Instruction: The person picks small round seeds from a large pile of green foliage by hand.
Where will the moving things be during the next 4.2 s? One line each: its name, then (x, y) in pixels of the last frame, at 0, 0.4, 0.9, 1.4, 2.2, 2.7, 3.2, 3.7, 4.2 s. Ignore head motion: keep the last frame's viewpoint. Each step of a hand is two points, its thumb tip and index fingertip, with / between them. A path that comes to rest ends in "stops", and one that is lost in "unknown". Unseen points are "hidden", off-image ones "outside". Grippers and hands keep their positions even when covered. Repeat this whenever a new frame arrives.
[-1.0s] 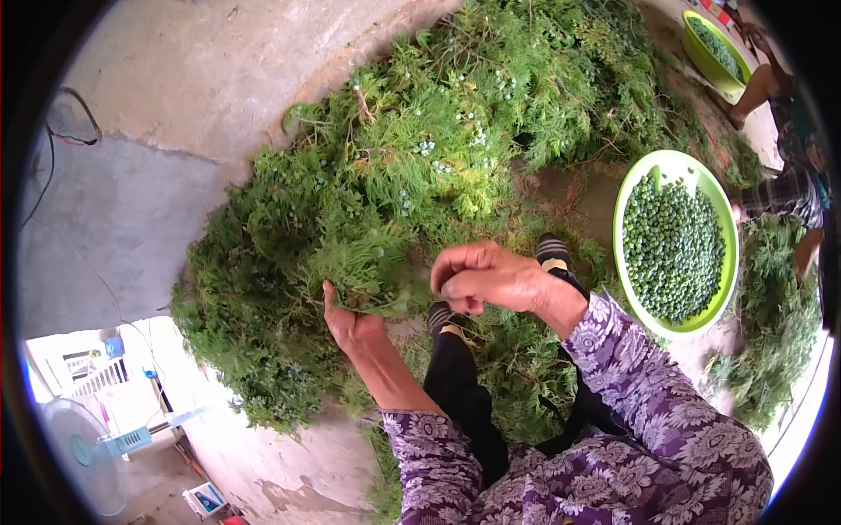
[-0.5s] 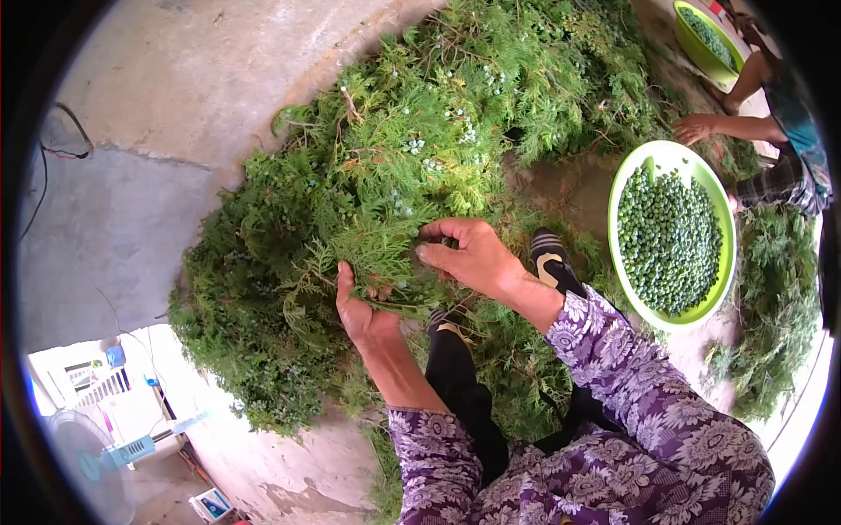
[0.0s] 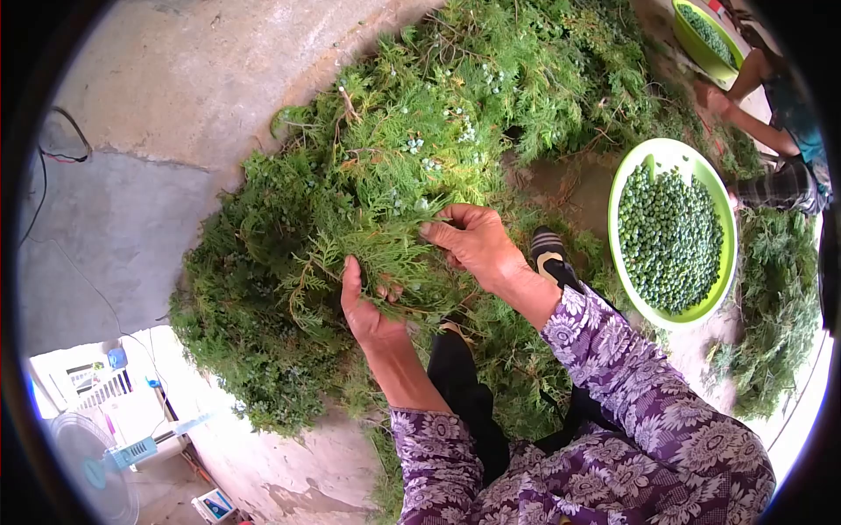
green cypress sprig: (381, 260) (366, 271) (371, 273) (370, 275) (355, 276) (374, 268) (349, 282) (374, 263) (363, 265)
handful of small round green seeds: hidden hidden hidden hidden hidden hidden (444, 285) (424, 273) hidden
left hand: (346, 256)/(364, 251) (334, 266)/(350, 250) (336, 268)/(349, 253) (338, 265)/(359, 250) (324, 278)/(340, 262) (337, 268)/(352, 251) (320, 279)/(334, 262) (338, 264)/(356, 248) (329, 274)/(344, 259)
right hand: (422, 230)/(429, 235) (417, 271)/(426, 277) (443, 213)/(437, 215) (431, 276)/(416, 258) (453, 217)/(445, 213) (415, 258)/(414, 249) (429, 274)/(430, 279) (411, 289)/(410, 277) (422, 288)/(421, 288)

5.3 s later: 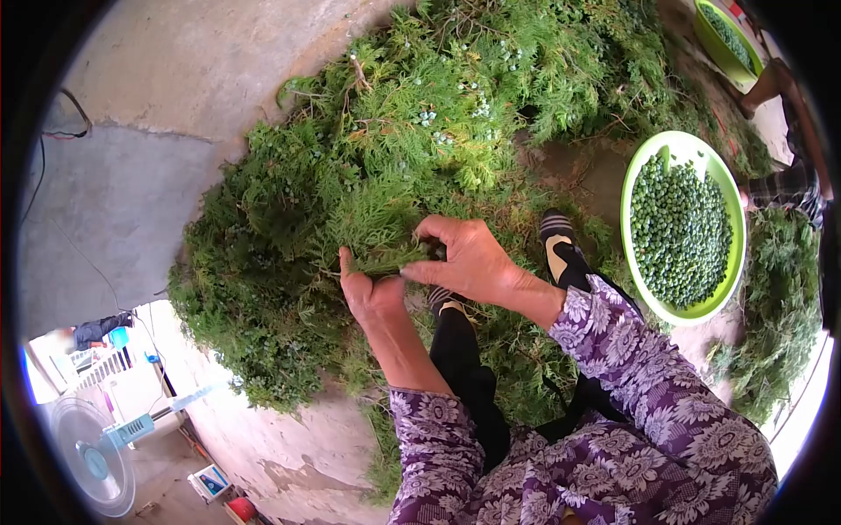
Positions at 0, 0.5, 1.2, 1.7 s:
left hand: (344, 245)/(361, 223) (330, 245)/(342, 232) (343, 252)/(355, 229) (344, 246)/(360, 226)
right hand: (414, 270)/(423, 244) (425, 269)/(433, 268) (419, 256)/(423, 257) (408, 254)/(423, 235)

